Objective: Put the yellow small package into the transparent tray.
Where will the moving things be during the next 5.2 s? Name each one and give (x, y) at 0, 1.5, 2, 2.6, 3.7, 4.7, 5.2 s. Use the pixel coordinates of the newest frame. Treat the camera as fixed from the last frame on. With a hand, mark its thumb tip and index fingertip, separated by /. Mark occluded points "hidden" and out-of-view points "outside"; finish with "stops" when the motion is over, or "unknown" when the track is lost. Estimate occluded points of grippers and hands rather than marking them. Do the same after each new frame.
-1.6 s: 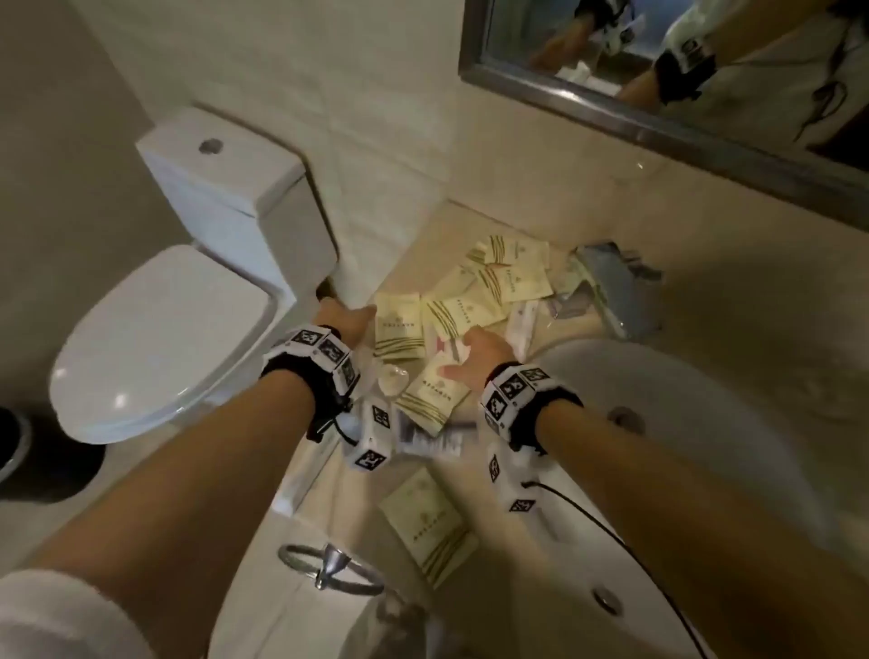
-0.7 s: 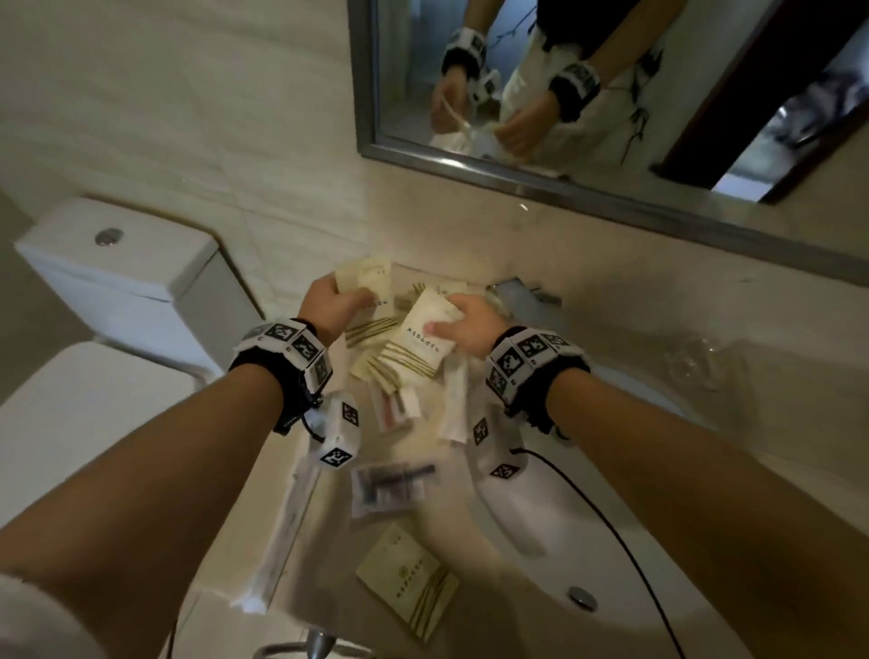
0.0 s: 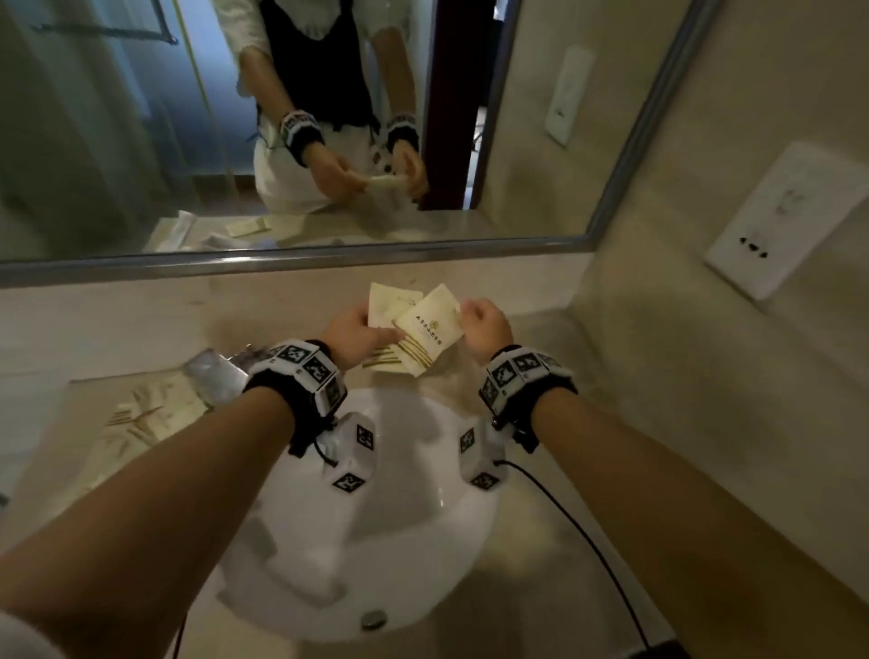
small yellow packet: (390, 321) (485, 350) (477, 352) (493, 350) (494, 355) (504, 366) (472, 372)
small yellow packet: (428, 327) (515, 358) (507, 362) (525, 360) (529, 369) (542, 380) (539, 431)
transparent tray: hidden (529, 370) (526, 369) (541, 395) (565, 435) stops
left hand: (405, 334)/(401, 319) (499, 362)/(489, 354) (492, 366)/(483, 357) (508, 364)/(499, 352) (506, 370)/(505, 357) (518, 380)/(514, 369) (479, 371)/(472, 363)
right hand: (467, 301)/(460, 313) (562, 392)/(556, 384) (560, 388)/(560, 385) (572, 427)/(572, 418) (600, 478)/(597, 468) (552, 395)/(558, 398) (553, 444)/(556, 445)

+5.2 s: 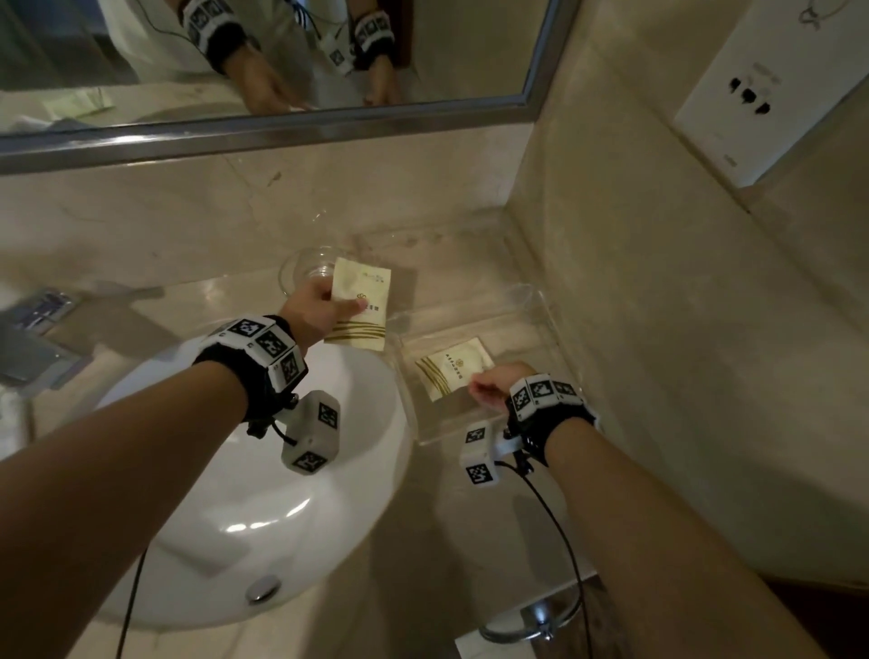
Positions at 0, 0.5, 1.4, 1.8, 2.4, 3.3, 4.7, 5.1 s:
small yellow packet: (360, 303) (352, 303) (529, 348) hidden hidden hidden hidden hidden
small yellow packet: (454, 367) (432, 347) stops
left hand: (365, 302)/(363, 291) (356, 301)/(356, 288) (450, 304)/(456, 297) (423, 300)/(430, 295) (349, 276)/(350, 276) outside outside outside
right hand: (472, 379)/(473, 383) (438, 358)/(442, 367) (543, 359)/(541, 352) unknown

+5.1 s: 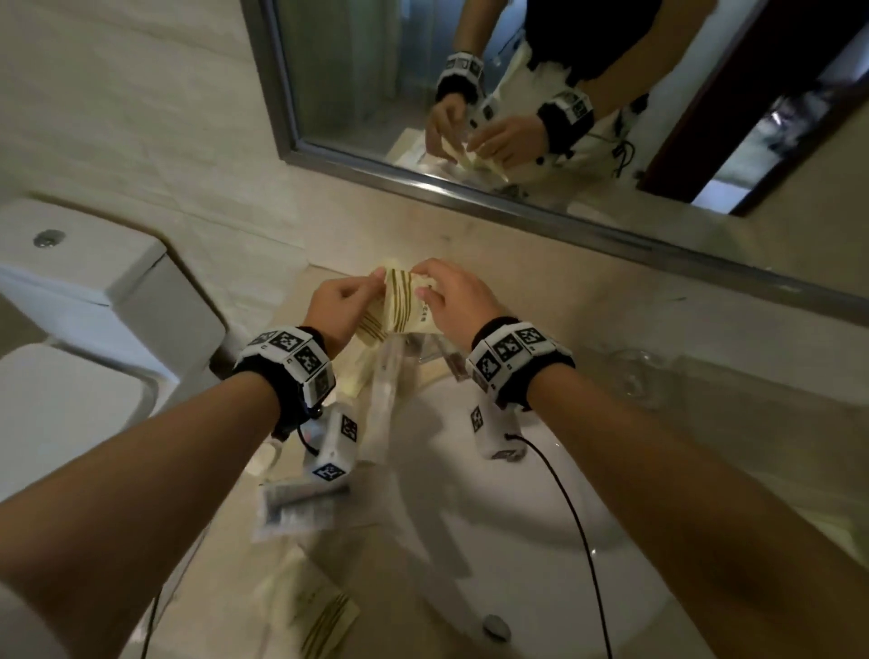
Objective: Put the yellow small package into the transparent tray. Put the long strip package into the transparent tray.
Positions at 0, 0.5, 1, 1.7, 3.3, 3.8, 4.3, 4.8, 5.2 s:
small yellow packet: (375, 312) (653, 361) (764, 456) (744, 466) (864, 572) (856, 553) (835, 567) (805, 586) (805, 586)
small yellow packet: (410, 302) (674, 372) (835, 517) (734, 515) stops
left hand: (385, 272)/(392, 295) (649, 364)/(647, 370) (745, 448)/(747, 444) (713, 460)/(730, 454) (779, 494)/(780, 485) (755, 473)/(760, 473) (714, 429)/(728, 431) (398, 344)/(402, 346) (285, 354)/(282, 355)
right hand: (421, 285)/(410, 271) (688, 373)/(710, 360) (846, 537)/(859, 551) (756, 537)/(758, 539) (863, 590)/(846, 579) (849, 566)/(840, 559) (818, 464)/(806, 464) (460, 339)/(456, 349) (374, 336)/(375, 332)

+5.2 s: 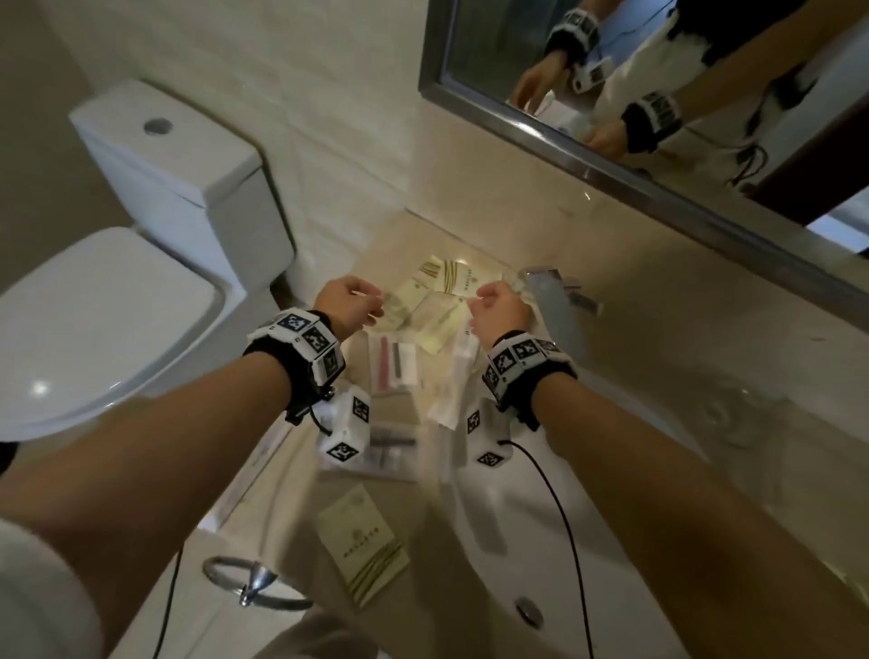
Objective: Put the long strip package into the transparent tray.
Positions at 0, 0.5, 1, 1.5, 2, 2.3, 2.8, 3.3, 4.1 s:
small yellow packet: (468, 279) (452, 275) (449, 288) (455, 330) (427, 436) (429, 454) (456, 458) (460, 459) (631, 481)
small yellow packet: (361, 543) (361, 543) (361, 543) (361, 543) (361, 542) (381, 572) (394, 582) (394, 547) (572, 480)
left hand: (379, 298)/(380, 298) (364, 303)/(368, 299) (354, 301)/(359, 299) (369, 362)/(368, 360) (358, 517)/(339, 478) (349, 519)/(346, 485) (400, 569)/(387, 520) (394, 529)/(383, 530) (595, 450)/(569, 458)
right hand: (468, 300)/(469, 296) (457, 283)/(462, 261) (460, 287)/(466, 273) (455, 307)/(468, 304) (425, 417)/(431, 408) (433, 439)/(433, 425) (455, 444)/(451, 431) (458, 452)/(451, 432) (623, 459)/(633, 448)

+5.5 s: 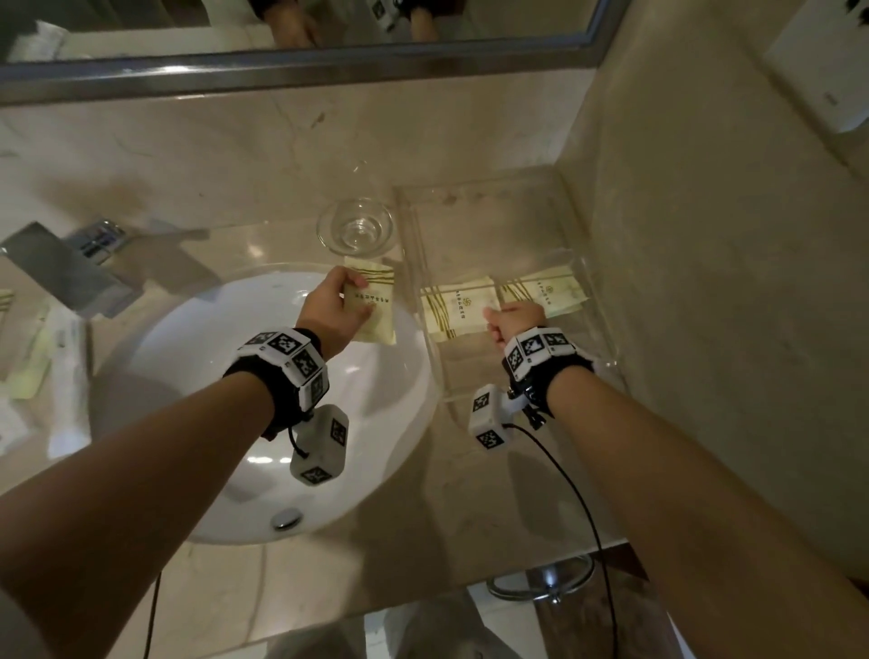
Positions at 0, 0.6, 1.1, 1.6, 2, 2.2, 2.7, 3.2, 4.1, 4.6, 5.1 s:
small yellow packet: (371, 300) (453, 314) (492, 298) (556, 310) (549, 295) (547, 290) hidden hidden hidden hidden hidden
long yellow strip package: (30, 360) (30, 360) (30, 360) (30, 360) (30, 360) (30, 360) (30, 360) (30, 360) (30, 360) (7, 329) outside
left hand: (368, 302)/(366, 285) (442, 306)/(448, 289) (468, 294)/(463, 286) (475, 288)/(474, 260) (438, 293)/(440, 270) (430, 291)/(432, 270) (300, 259)/(305, 242) outside outside outside outside
right hand: (484, 311)/(491, 316) (470, 307)/(469, 286) (499, 312)/(499, 294) (568, 332)/(567, 334) (555, 311)/(551, 314) (549, 298)/(544, 306) (368, 175)/(371, 222) outside (14, 348)/(32, 331) (38, 322)/(14, 326) outside

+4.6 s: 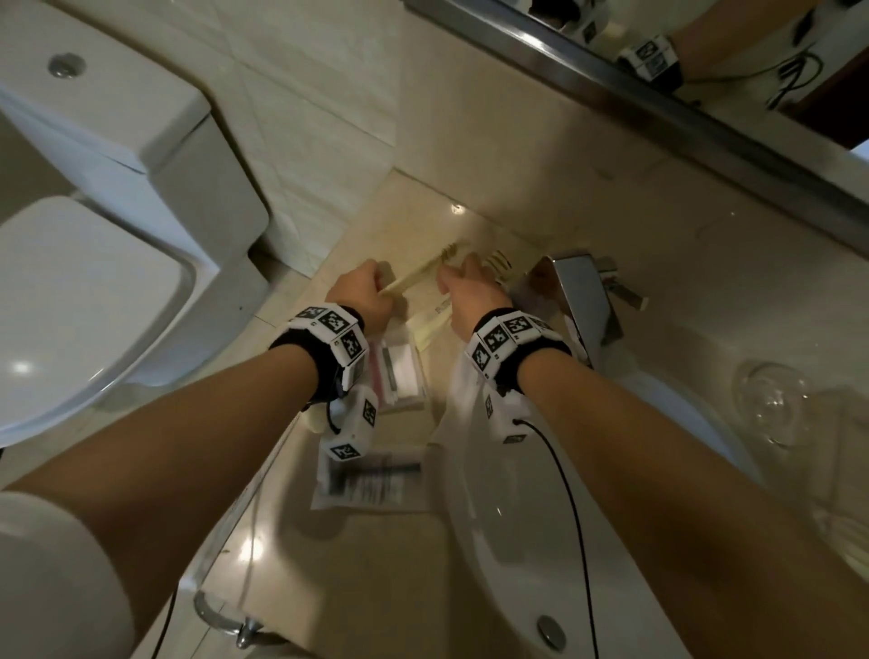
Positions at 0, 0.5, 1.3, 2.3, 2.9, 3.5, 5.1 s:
long yellow strip package: (418, 272) (344, 214) (660, 284) outside outside outside outside
long yellow strip package: (459, 299) (442, 263) (788, 354) outside outside outside hidden
left hand: (397, 299)/(386, 293) (351, 256)/(358, 229) (674, 339)/(655, 325) outside outside outside outside
right hand: (478, 305)/(448, 287) (424, 268)/(435, 233) (770, 344)/(759, 335) outside outside outside outside

